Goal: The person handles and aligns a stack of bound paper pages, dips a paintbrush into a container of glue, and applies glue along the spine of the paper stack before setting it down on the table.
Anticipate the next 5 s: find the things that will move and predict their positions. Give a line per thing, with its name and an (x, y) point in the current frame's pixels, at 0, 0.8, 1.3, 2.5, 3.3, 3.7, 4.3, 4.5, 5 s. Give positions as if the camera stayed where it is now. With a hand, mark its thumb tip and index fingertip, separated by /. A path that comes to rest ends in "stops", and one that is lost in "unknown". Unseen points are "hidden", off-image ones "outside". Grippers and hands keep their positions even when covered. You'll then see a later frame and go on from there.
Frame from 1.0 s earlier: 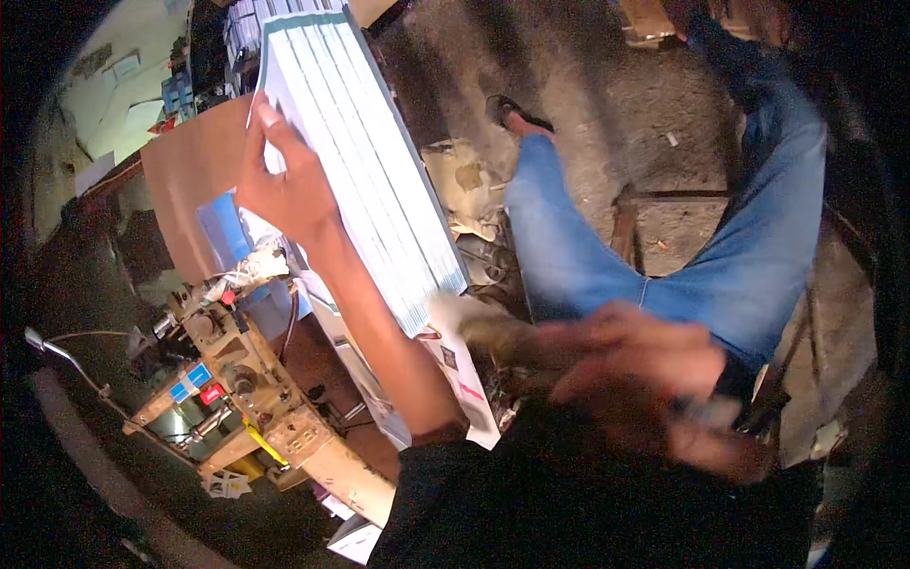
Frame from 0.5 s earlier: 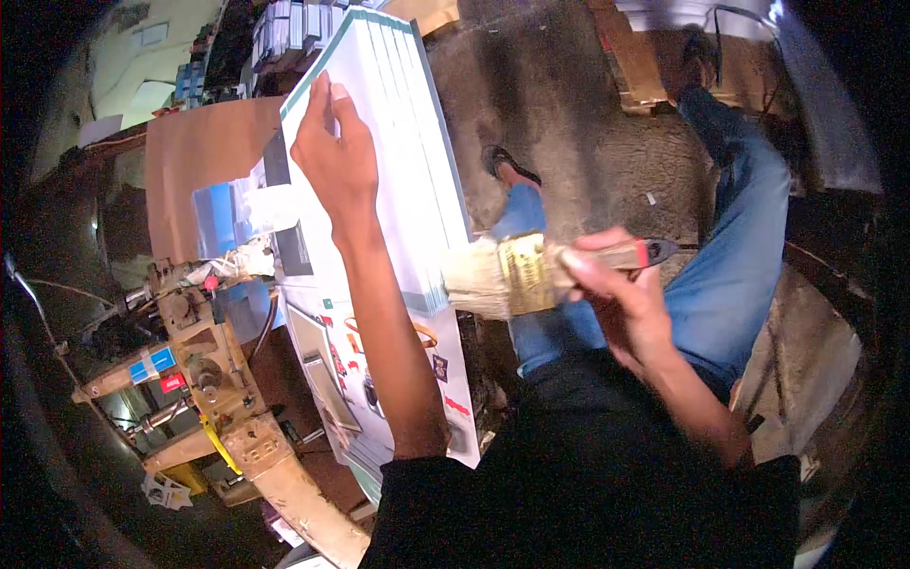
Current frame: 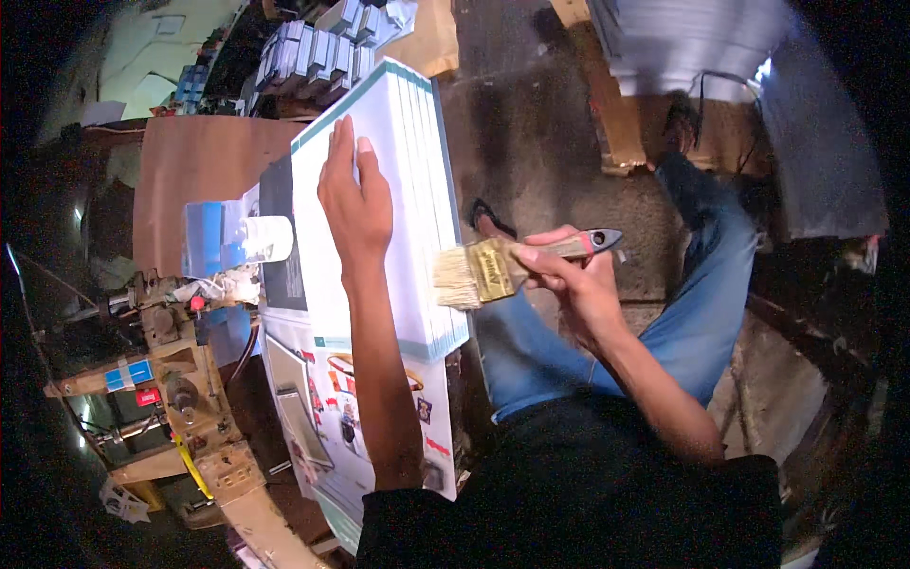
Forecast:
wide glue paintbrush: (509, 265) (520, 67) outside (244, 238) stops
large white-edged cardboard book cover: (289, 377) (289, 377) (289, 377) (289, 377) (314, 394) (306, 412) (308, 405) (308, 405) (344, 384)
left hand: (362, 143)/(348, 121) (391, 137)/(375, 105) (423, 126)/(414, 111) (295, 363)/(300, 336) (311, 417)/(303, 417) (301, 377)/(285, 364) (392, 328)/(363, 304) (388, 324)/(360, 300) (343, 381)/(299, 352)
right hand: (529, 252)/(532, 242) (545, 61)/(529, 60) outside (295, 335)/(295, 311) (322, 409)/(314, 386) (340, 225)/(308, 220) (491, 145)/(434, 131) (533, 319)/(449, 311) (731, 388)/(745, 380)

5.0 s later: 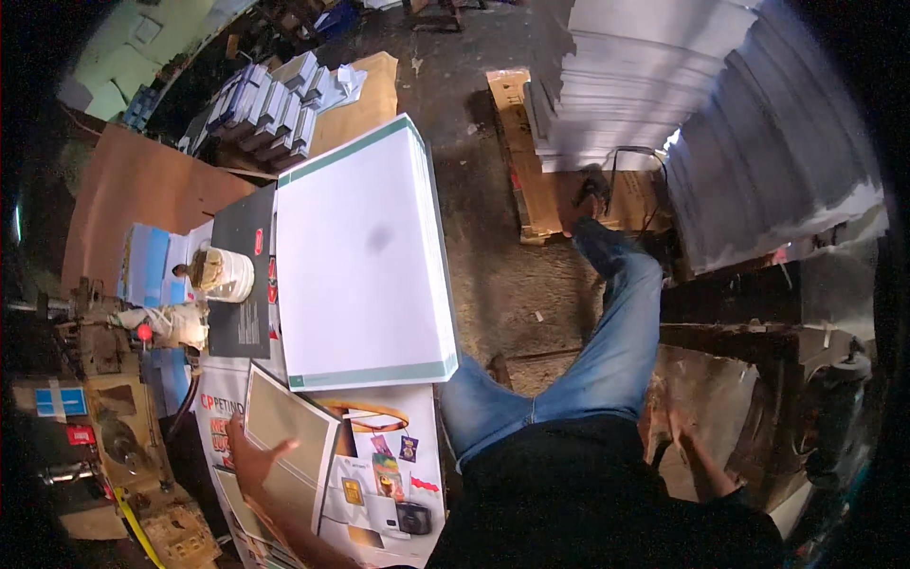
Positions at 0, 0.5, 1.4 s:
large white-edged cardboard book cover: (289, 448) (263, 477) (315, 280)
left hand: (287, 445)/(238, 413) (217, 448)/(209, 436) (251, 235)/(255, 234)
right hand: (659, 402)/(669, 394) (675, 392)/(686, 388) (433, 362)/(436, 362)

